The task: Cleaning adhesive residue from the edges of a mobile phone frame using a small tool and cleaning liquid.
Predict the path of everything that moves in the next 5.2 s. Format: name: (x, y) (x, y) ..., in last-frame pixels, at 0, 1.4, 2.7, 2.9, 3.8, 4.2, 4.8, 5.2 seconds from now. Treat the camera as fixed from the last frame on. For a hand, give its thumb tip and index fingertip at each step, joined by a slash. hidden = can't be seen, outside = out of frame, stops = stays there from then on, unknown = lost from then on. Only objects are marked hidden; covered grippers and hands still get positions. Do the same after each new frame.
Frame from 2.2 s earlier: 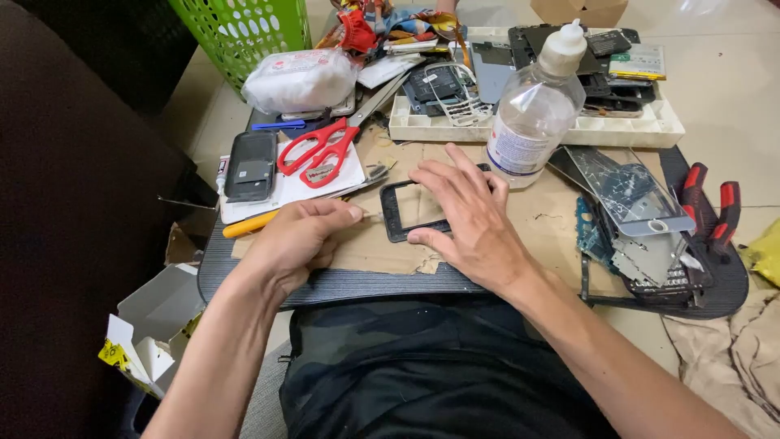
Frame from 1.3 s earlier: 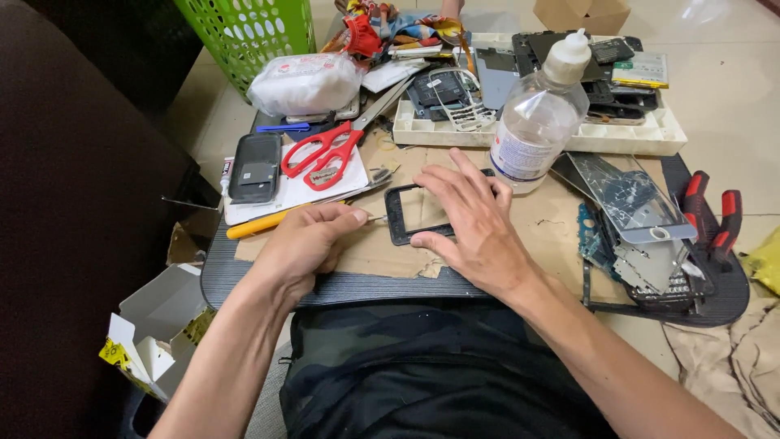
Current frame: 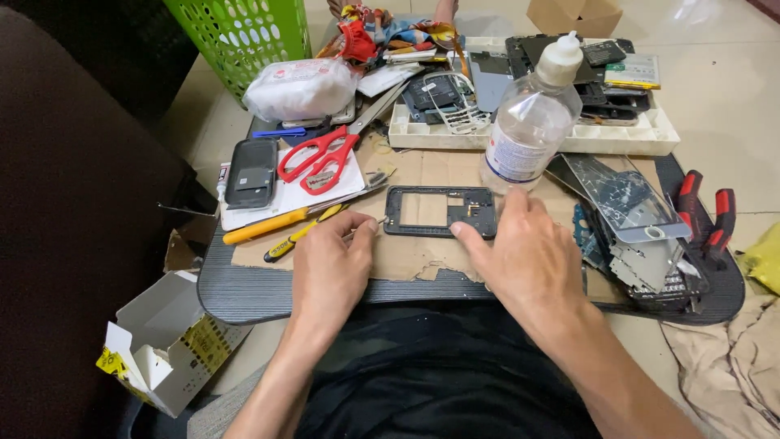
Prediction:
black phone frame: (440, 212) (425, 185) (426, 185) (426, 184) (433, 183) (437, 182) stops
thin metal tool with cotton tip: (377, 224) (398, 230) (402, 234) (400, 233) (407, 241) (402, 231) (413, 241) (413, 242)
left hand: (368, 224)/(377, 222) (391, 237)/(391, 245) (394, 247)/(395, 252) (393, 245)/(397, 252) (404, 251)/(404, 252) (398, 241)/(397, 244) (409, 254)/(406, 254) (408, 252)/(411, 254)
right hand: (461, 222)/(505, 212) (424, 208)/(432, 204) (425, 209)/(433, 204) (426, 207)/(432, 205) (431, 203)/(435, 199) (433, 204)/(437, 202) (442, 202)/(444, 197) (441, 202)/(442, 202)

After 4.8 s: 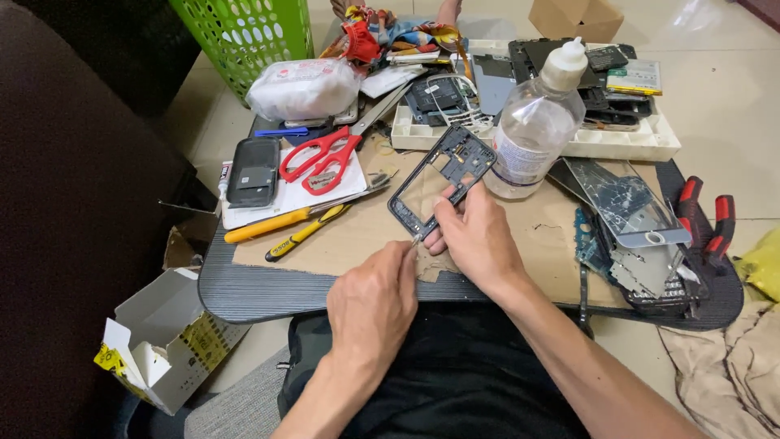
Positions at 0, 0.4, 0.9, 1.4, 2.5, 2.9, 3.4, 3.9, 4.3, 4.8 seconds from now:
black phone frame: (441, 182) (441, 182) (440, 181) (440, 180) (442, 229) stops
thin metal tool with cotton tip: (413, 243) (414, 243) (414, 241) (415, 237) (414, 214) (415, 215) (412, 214) (422, 218) stops
left hand: (410, 255)/(407, 255) (408, 253)/(411, 255) (416, 249)/(414, 250) (414, 248)/(415, 250) (409, 221)/(406, 226) (407, 222)/(406, 234) (407, 219)/(404, 229) (417, 224)/(416, 227) stops
right hand: (442, 204)/(444, 199) (441, 204)/(442, 204) (440, 202)/(441, 202) (440, 202)/(439, 201) (451, 218)/(449, 215) stops

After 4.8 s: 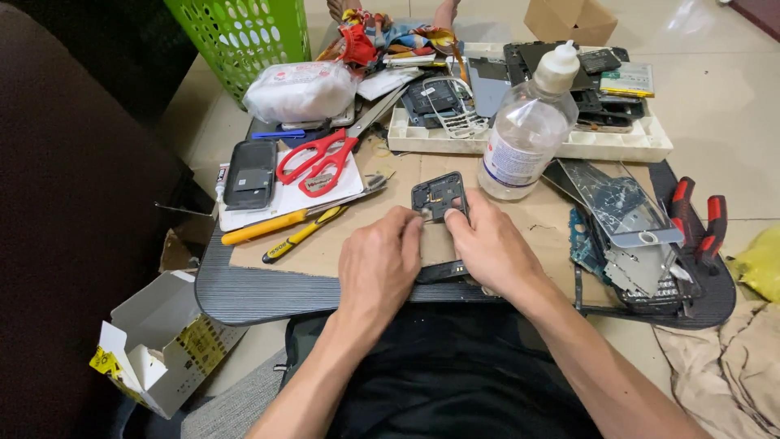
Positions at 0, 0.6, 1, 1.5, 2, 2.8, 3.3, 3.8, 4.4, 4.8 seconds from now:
black phone frame: (440, 227) (438, 227) (438, 228) (439, 230) (440, 230) (436, 232) (437, 229) (427, 209) (436, 234) (434, 234)
thin metal tool with cotton tip: (422, 215) (425, 205) (426, 213) (428, 210) (431, 211) (439, 209) (422, 212) (349, 197) (388, 214) (395, 218)
left hand: (414, 220)/(417, 224) (420, 214)/(424, 217) (420, 220)/(424, 221) (416, 219)/(418, 219) (422, 219)/(426, 219) (430, 216)/(435, 213) (417, 217)/(423, 214) (350, 195)/(358, 191) (387, 218)/(391, 217) (395, 222)/(394, 223)
right hand: (448, 213)/(447, 211) (448, 217)/(446, 219) (450, 218)/(446, 214) (449, 219)/(447, 213) (451, 218)/(445, 215) (443, 221)/(439, 226) (455, 217)/(446, 216) (416, 212)/(433, 205) (410, 237)/(434, 206) (406, 239)/(433, 207)

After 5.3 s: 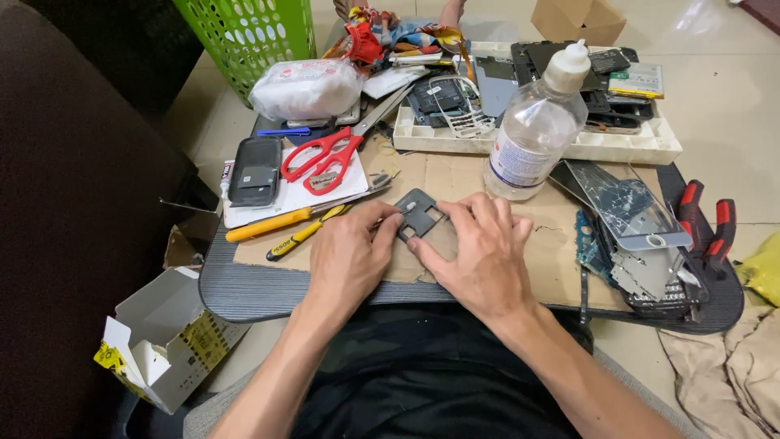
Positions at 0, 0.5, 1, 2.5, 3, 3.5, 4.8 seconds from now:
thin metal tool with cotton tip: (396, 215) (393, 222) (393, 220) (377, 209) (379, 209) (380, 209) (377, 215)
clear plastic bottle with white nozzle cap: (539, 127) (539, 127) (539, 127) (511, 145) (491, 171) (487, 177) (540, 139)
left hand: (395, 220)/(400, 217) (394, 226)/(399, 220) (397, 224)/(402, 214) (377, 207)/(385, 204) (377, 208)/(384, 204) (380, 209)/(387, 206) (377, 216)/(374, 215)
right hand: (415, 240)/(439, 207) (418, 219)/(426, 206) (423, 212)/(426, 210) (485, 171)/(523, 98) (487, 201)/(479, 141) (493, 202)/(471, 147) (499, 157)/(576, 109)

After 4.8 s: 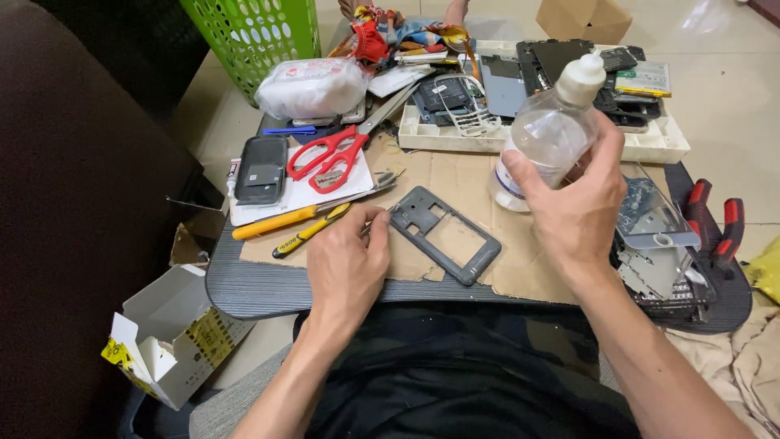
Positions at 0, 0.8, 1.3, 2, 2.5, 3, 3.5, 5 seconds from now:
thin metal tool with cotton tip: (383, 215) (390, 217) (408, 209) (411, 204) (410, 209) (410, 214) (409, 209) (428, 207)
left hand: (382, 216)/(379, 215) (386, 224)/(382, 227) (406, 220)/(402, 223) (403, 207)/(402, 212) (418, 233)/(407, 219) (408, 218)/(404, 220) (404, 218)/(402, 223) (425, 214)/(419, 218)
right hand: (506, 157)/(585, 109) (419, 256)/(451, 200) (418, 249)/(445, 197) (419, 246)/(445, 202) (425, 250)/(446, 201) stops

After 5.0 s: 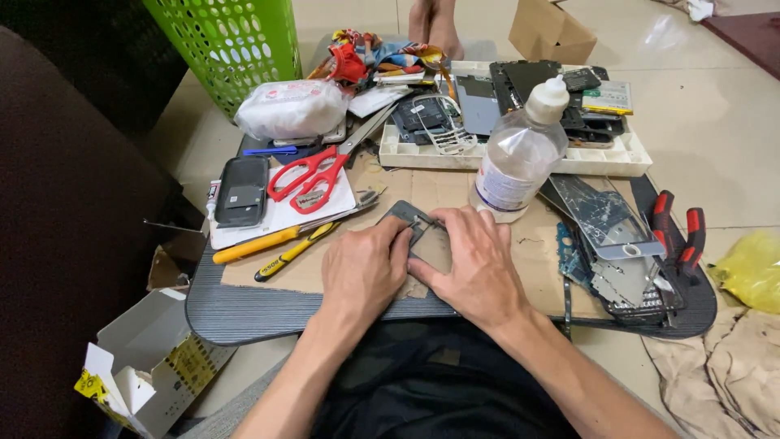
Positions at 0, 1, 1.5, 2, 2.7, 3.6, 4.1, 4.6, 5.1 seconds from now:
thin metal tool with cotton tip: (409, 226) (406, 226) (394, 222) (394, 223) (393, 220) (383, 233) (385, 230) (381, 232) (392, 219)
left hand: (406, 233)/(401, 236) (399, 233)/(398, 237) (392, 230)/(387, 231) (390, 230)/(389, 231) (389, 229)/(392, 229) (391, 231)/(395, 224) (392, 230)/(398, 222) (390, 231)/(396, 228) (389, 220)/(388, 219)
right hand: (408, 265)/(429, 217) (410, 265)/(432, 219) (406, 262)/(432, 217) (408, 264)/(430, 218) (410, 261)/(428, 220) (413, 221)/(410, 218) (414, 219)/(412, 217) (411, 223)/(411, 218) (393, 250)/(418, 198)

